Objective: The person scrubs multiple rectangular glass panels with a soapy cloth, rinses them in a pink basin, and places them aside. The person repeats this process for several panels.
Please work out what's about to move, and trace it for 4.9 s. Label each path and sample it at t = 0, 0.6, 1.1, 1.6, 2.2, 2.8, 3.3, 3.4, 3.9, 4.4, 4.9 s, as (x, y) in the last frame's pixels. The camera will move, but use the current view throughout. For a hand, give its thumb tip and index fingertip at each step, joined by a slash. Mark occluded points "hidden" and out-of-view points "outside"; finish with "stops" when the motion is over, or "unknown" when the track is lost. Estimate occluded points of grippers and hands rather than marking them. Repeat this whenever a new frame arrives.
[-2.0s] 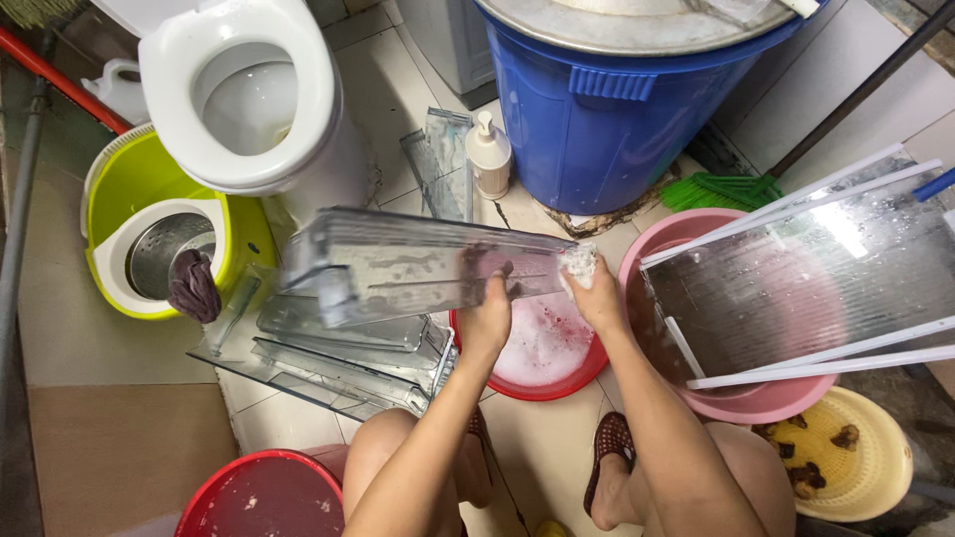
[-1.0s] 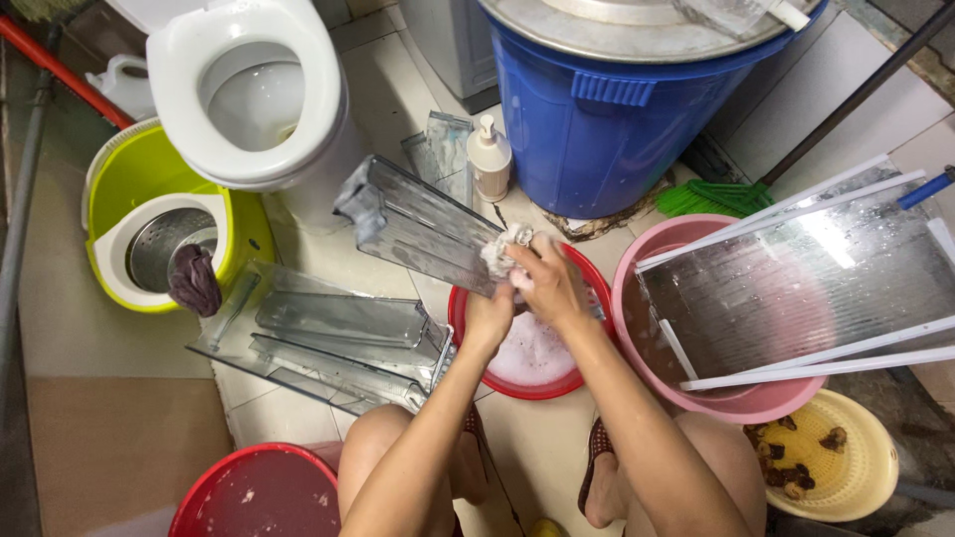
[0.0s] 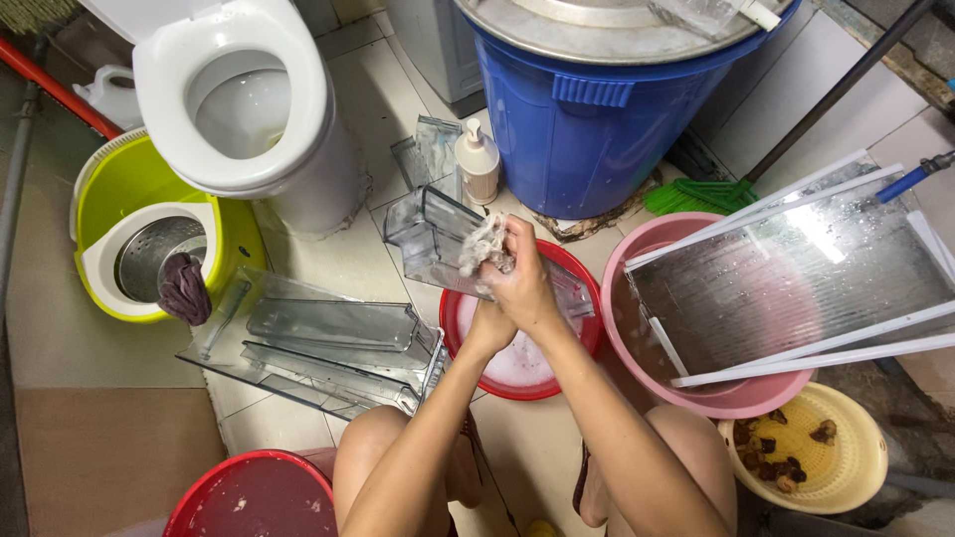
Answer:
long clear plastic shelf panel: (460, 254) (417, 253) (398, 226) (388, 251) (497, 251) (507, 247) (533, 269) (536, 274) (521, 282) (501, 272) (521, 287)
white soapy cloth: (485, 245) (506, 261) (536, 281) (562, 302) (497, 245) (520, 236) (540, 228) (545, 231) (544, 258) (534, 269) (531, 259)
left hand: (533, 296)/(527, 268) (480, 281)/(456, 236) (441, 264)/(437, 237) (297, 242)/(353, 215) (456, 229)/(482, 236) (489, 242)/(503, 249) (533, 266)/(540, 254) (523, 265)/(539, 259) (491, 248)/(505, 288) (464, 245)/(488, 271) (502, 250)/(513, 284)
right hand: (483, 259)/(497, 222) (519, 267)/(513, 251) (544, 304)/(539, 282) (540, 329)/(539, 309) (500, 252)/(516, 234) (527, 243)/(532, 235) (536, 227)/(545, 216) (542, 225)/(550, 219) (537, 264)/(535, 247) (535, 291)/(529, 260) (527, 252)/(535, 234)

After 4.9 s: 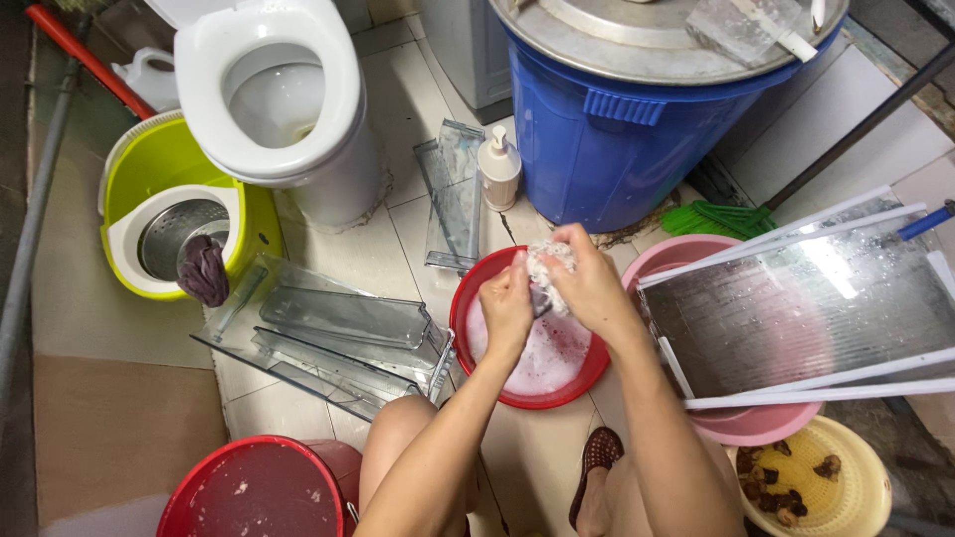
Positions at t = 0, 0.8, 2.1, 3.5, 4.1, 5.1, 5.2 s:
long clear plastic shelf panel: (537, 295) (528, 265) (501, 282) (462, 207) (493, 223) (453, 241) (474, 268)
white soapy cloth: (549, 268) (536, 253) (574, 296) (552, 268) (558, 256) (626, 300) (646, 300)
left hand: (521, 257)/(529, 291) (506, 252)/(542, 272) (407, 237)/(422, 241) (485, 241)/(473, 222) (519, 266)/(502, 251) (342, 236)/(381, 218) (289, 247)/(336, 237)
right hand: (547, 260)/(555, 244) (539, 262)/(533, 248) (558, 283)/(558, 285) (550, 254)/(551, 255) (564, 241)/(550, 261) (619, 249)/(604, 265) (635, 253)/(631, 271)

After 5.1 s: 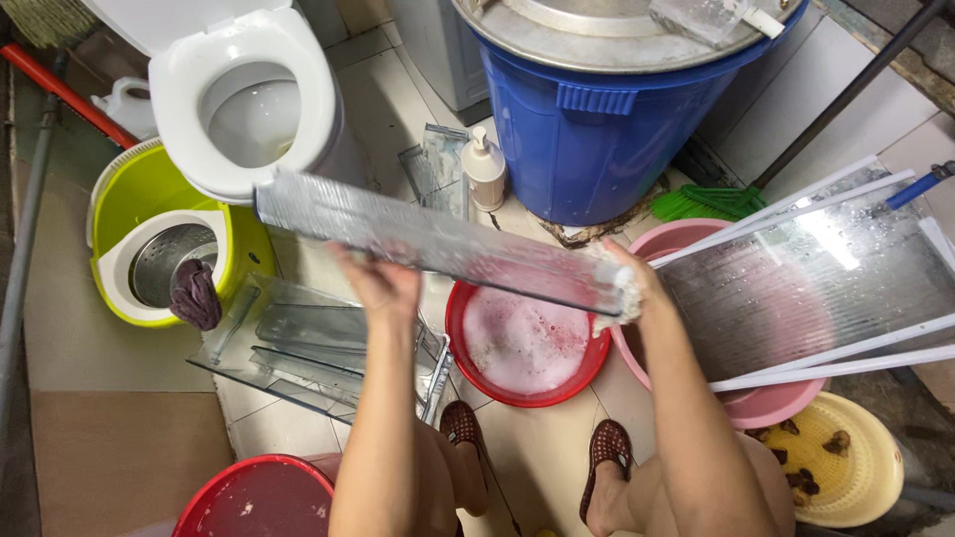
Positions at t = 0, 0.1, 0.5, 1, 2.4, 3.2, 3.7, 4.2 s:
long clear plastic shelf panel: (440, 246) (463, 271) (518, 276) (511, 265) (515, 277) (448, 264) (403, 252) (417, 200)
white soapy cloth: (619, 291) (639, 290) (667, 280) (471, 286) (496, 289) (565, 305) (546, 280) (532, 290)
left hand: (327, 250)/(367, 229) (275, 266)/(322, 252) (344, 265)/(360, 270) (410, 275)/(425, 271) (409, 275)/(426, 268) (405, 281)/(440, 256) (436, 260)/(444, 257) (464, 246)/(475, 258)
right hand: (608, 240)/(595, 257) (624, 244)/(622, 262) (700, 248)/(686, 246) (483, 300)/(484, 296) (511, 296)/(514, 291) (545, 279)/(547, 268) (548, 279)/(552, 275) (545, 272)/(546, 254)

